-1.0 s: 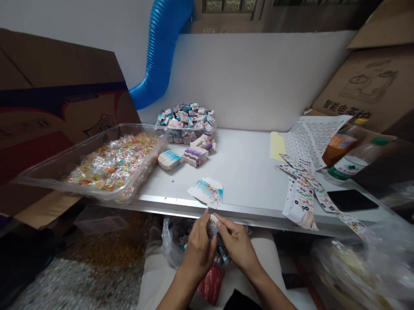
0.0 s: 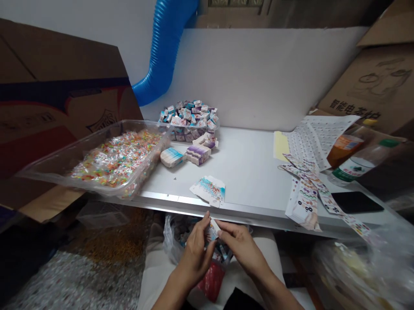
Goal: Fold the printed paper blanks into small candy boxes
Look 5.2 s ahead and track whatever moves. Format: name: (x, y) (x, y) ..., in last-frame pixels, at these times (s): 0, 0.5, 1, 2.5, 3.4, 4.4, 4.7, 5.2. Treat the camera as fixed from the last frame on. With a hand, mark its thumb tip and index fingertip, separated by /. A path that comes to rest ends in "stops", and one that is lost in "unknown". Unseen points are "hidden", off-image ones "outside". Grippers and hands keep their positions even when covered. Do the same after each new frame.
small printed paper candy box: (213, 230) (213, 233) (214, 234) (208, 233) (211, 237) (211, 235) (211, 233) (211, 238)
right hand: (218, 230)/(208, 217) (219, 233)/(209, 222) (219, 228)/(212, 220) (217, 239)/(209, 229) (222, 239)/(212, 228) (220, 237)/(212, 232) (218, 235)/(211, 229) (220, 245)/(212, 239)

